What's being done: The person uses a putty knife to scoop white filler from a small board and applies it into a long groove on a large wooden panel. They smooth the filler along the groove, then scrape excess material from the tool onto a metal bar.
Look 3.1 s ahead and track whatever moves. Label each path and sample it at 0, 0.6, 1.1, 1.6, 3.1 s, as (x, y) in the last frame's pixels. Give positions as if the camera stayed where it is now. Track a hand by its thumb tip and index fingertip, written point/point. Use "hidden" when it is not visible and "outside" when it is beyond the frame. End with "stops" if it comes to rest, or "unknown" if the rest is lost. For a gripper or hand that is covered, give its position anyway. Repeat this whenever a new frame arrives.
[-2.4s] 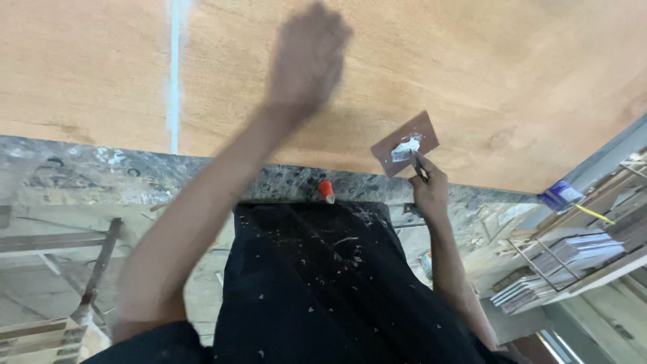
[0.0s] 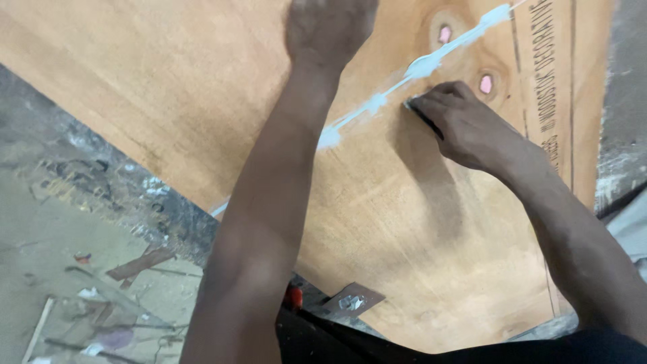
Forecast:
putty knife: (425, 116) (509, 41) (551, 11) (561, 21) outside
right hand: (449, 121)/(419, 93) (522, 55)/(511, 23) (555, 22)/outside (558, 35)/(550, 3) outside

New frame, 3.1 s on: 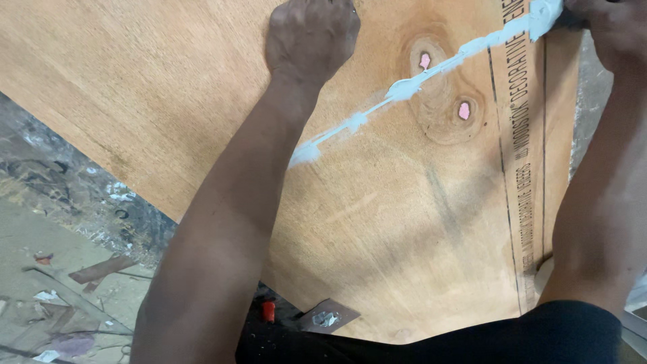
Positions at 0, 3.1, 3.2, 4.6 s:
putty knife: (558, 16) (403, 232) (445, 242) (418, 241)
right hand: outside (409, 221)/(404, 215) (453, 221)/(446, 227) (429, 219)/(430, 225)

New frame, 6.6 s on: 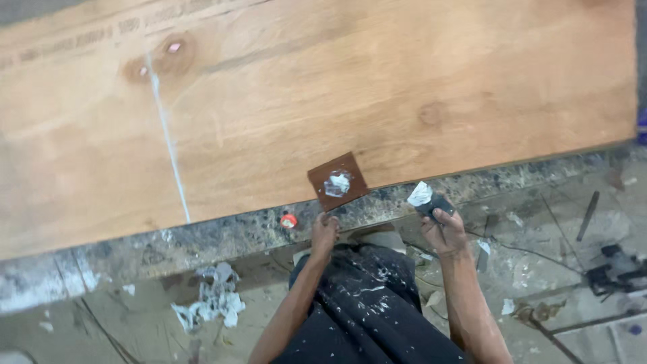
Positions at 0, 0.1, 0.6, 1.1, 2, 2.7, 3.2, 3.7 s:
putty knife: (430, 202) (452, 213) (511, 262) (594, 194) outside outside outside outside
left hand: (334, 212)/(334, 209) (331, 202)/(334, 200) (345, 214)/(350, 214) (394, 173)/(395, 171) (363, 18)/(344, 27) (364, 23)/(345, 29) (366, 23)/(345, 28) (368, 23)/(339, 35)
right hand: (441, 212)/(439, 192) (455, 221)/(454, 198) (520, 274)/(516, 255) (601, 209)/(592, 180) outside outside outside outside

